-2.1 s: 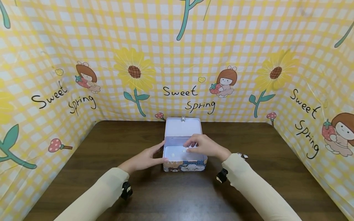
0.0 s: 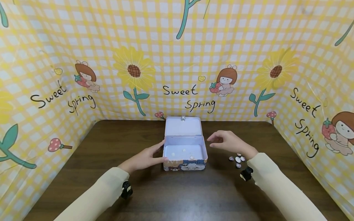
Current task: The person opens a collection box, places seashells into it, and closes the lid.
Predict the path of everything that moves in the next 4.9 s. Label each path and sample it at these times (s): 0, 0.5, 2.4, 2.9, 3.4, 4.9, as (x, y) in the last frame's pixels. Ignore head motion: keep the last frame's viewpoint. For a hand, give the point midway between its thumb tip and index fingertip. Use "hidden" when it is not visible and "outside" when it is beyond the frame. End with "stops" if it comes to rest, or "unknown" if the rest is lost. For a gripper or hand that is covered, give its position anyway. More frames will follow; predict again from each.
pale lilac seashell: (231, 158) (231, 158) (228, 153) (221, 146) (212, 143) hidden
right hand: (200, 143) (213, 150) (220, 153) (212, 147) (202, 144) (176, 149)

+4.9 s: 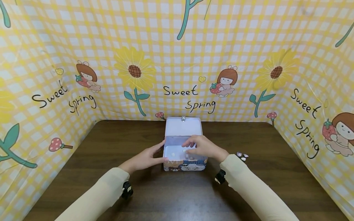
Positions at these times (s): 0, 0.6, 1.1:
right hand: (176, 149) (180, 148) (192, 146)

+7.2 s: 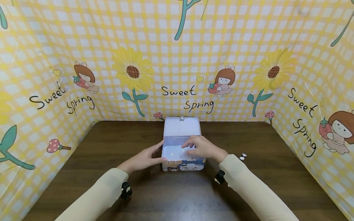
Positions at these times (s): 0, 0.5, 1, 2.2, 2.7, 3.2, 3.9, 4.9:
round white seashell: hidden hidden (236, 159) (235, 159) (235, 158) (234, 157) (229, 149) (205, 143)
right hand: (176, 149) (184, 147) (199, 147) (225, 157) unknown

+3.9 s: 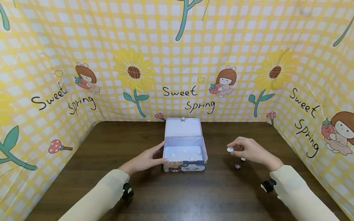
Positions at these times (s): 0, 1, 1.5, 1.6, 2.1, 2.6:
round white seashell: (230, 149) (206, 144) (189, 146) (188, 147) (184, 149) hidden
right hand: (219, 150) (197, 145) (180, 147) (178, 147) stops

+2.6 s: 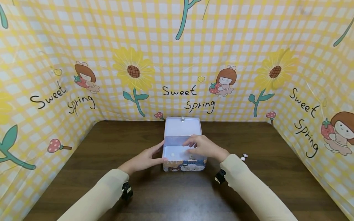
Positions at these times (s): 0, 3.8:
right hand: (176, 148) (232, 150)

